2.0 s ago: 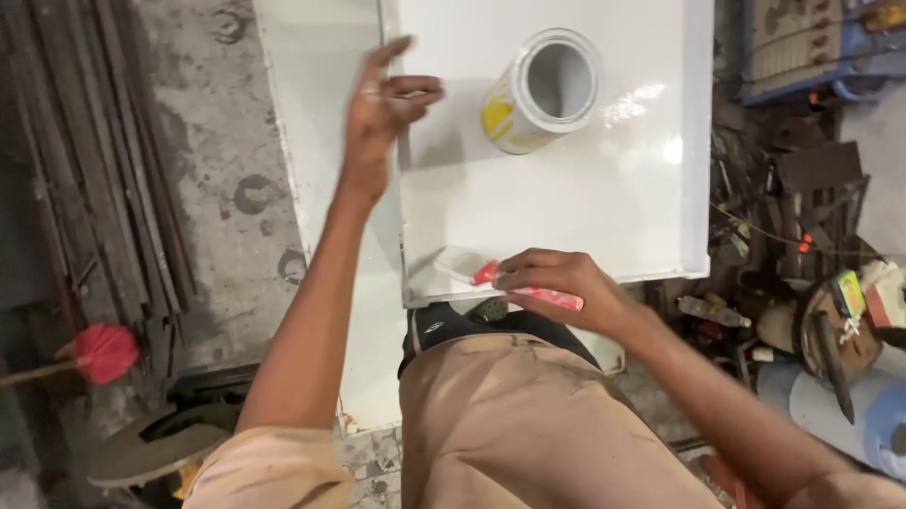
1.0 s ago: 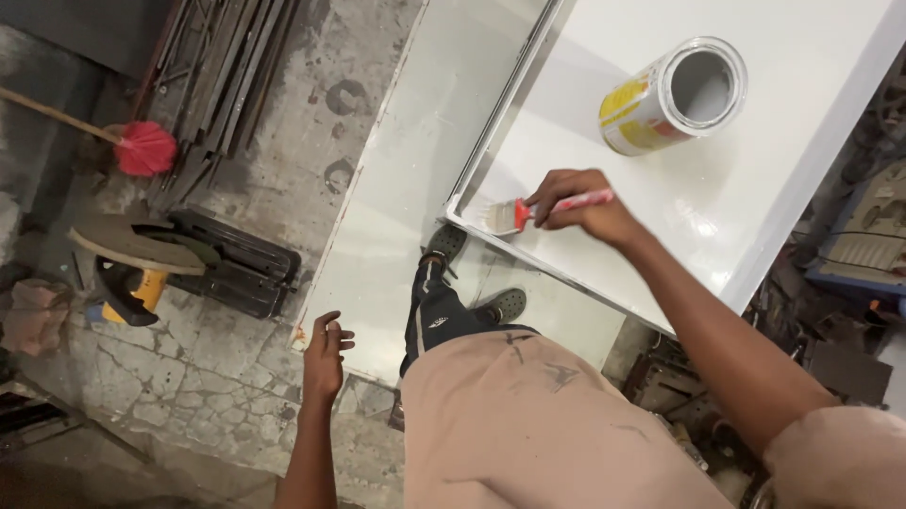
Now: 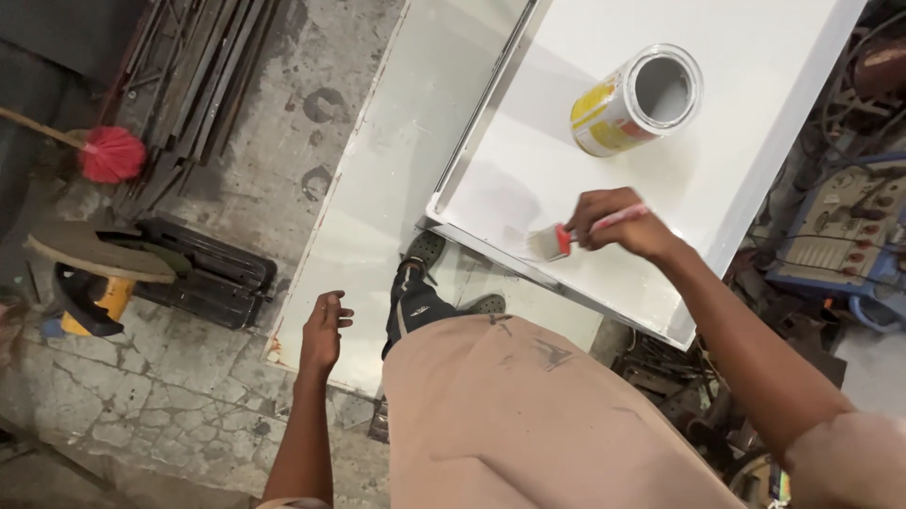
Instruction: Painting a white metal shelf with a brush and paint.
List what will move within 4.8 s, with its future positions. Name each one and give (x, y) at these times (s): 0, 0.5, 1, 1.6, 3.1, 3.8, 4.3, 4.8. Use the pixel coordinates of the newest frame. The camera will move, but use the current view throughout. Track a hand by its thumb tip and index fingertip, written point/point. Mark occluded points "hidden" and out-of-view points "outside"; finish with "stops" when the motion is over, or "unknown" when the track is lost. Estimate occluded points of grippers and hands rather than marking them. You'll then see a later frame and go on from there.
red-handled paintbrush: (585, 230) (608, 244) (588, 252) (578, 155) (533, 177) (560, 88) (534, 118) (605, 13)
left hand: (333, 296)/(344, 295) (336, 300)/(348, 302) (336, 302)/(347, 302) (333, 304)/(346, 305) (313, 278)/(327, 282) (308, 267)/(323, 272) (300, 246)/(315, 254) (293, 223)/(309, 233)
right hand: (594, 246)/(586, 242) (614, 259)/(613, 257) (593, 262)/(592, 261) (562, 166)/(565, 154) (527, 159)/(527, 171) (552, 76)/(552, 92) (530, 96)/(531, 109) outside/(591, 12)

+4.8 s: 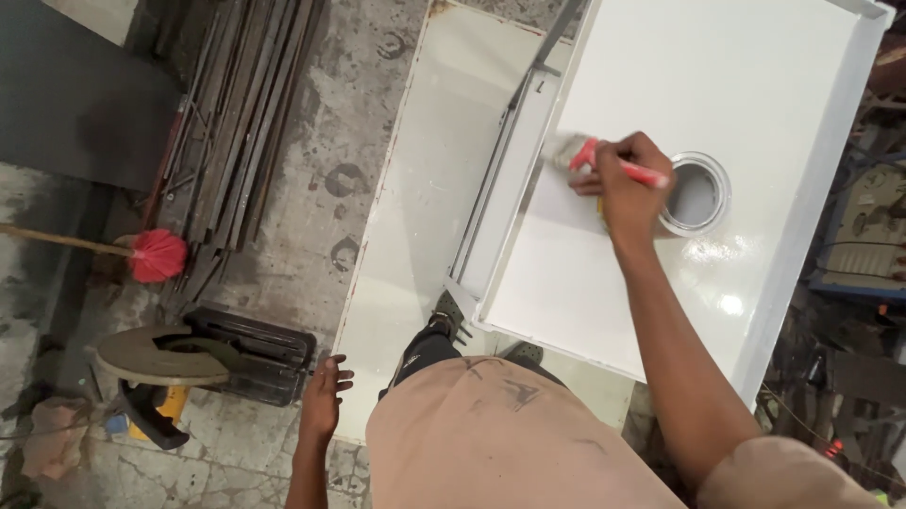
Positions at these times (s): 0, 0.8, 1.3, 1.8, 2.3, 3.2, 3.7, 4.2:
red-handled paintbrush: (606, 161) (607, 108) (608, 91) (606, 111) (517, 282) (573, 344) (708, 187) (741, 184)
white and yellow paint can: (677, 195) (677, 195) (677, 195) (677, 195) (677, 195) (677, 195) (677, 195) (641, 189)
left hand: (330, 359)/(344, 358) (318, 351)/(331, 351) (312, 358)/(326, 357) (312, 361)/(325, 359) (351, 380)/(363, 374) (378, 460)/(389, 448) (496, 354)/(474, 324) (680, 250)/(612, 164)
right hand: (594, 147)/(592, 160) (604, 83)/(611, 92) (603, 71)/(609, 80) (594, 92)/(598, 100) (525, 278)/(511, 260) (568, 355)/(554, 326) (691, 196)/(700, 192) (772, 168)/(756, 177)

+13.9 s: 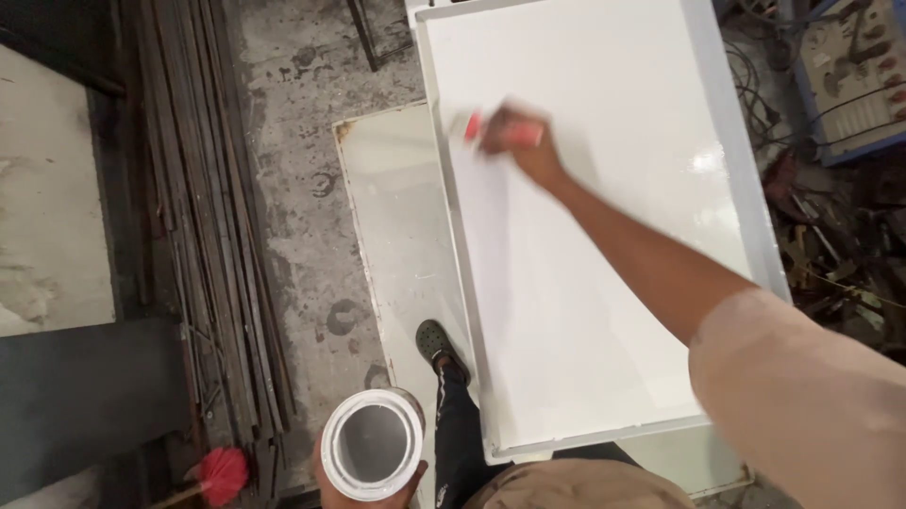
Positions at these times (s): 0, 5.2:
red-handled paintbrush: (491, 131) outside
right hand: (495, 138)/(490, 146) (432, 7)/outside

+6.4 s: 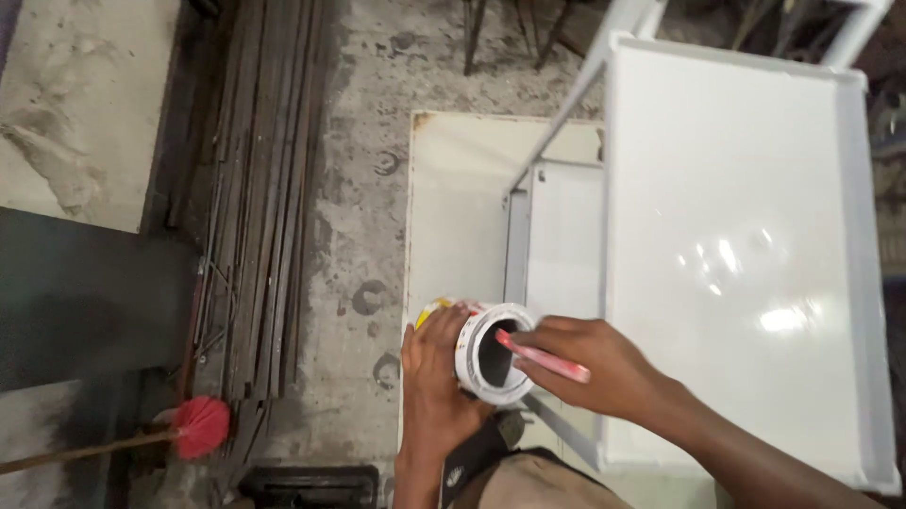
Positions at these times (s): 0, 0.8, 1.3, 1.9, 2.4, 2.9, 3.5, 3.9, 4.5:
red-handled paintbrush: (534, 355) (816, 464) (826, 313) (735, 221) (737, 459) (708, 209) (716, 200) (748, 252) (742, 248)
white and yellow paint can: (478, 348) (654, 426) (651, 296) (509, 265) (519, 221) (503, 218) (502, 241) (499, 242) (519, 238)
left hand: (508, 385)/(461, 309) (648, 465)/(647, 375) (658, 337)/(637, 241) (527, 307)/(494, 228) (532, 259)/(513, 185) (517, 251)/(490, 180) (514, 272)/(487, 200) (511, 275)/(481, 198) (519, 273)/(506, 192)
right hand: (523, 368)/(510, 340) (850, 467)/(825, 450) (829, 321)/(825, 307) (727, 228)/(731, 231) (739, 473)/(750, 486) (712, 217)/(705, 217) (716, 202)/(722, 209) (765, 240)/(758, 240) (758, 243)/(748, 242)

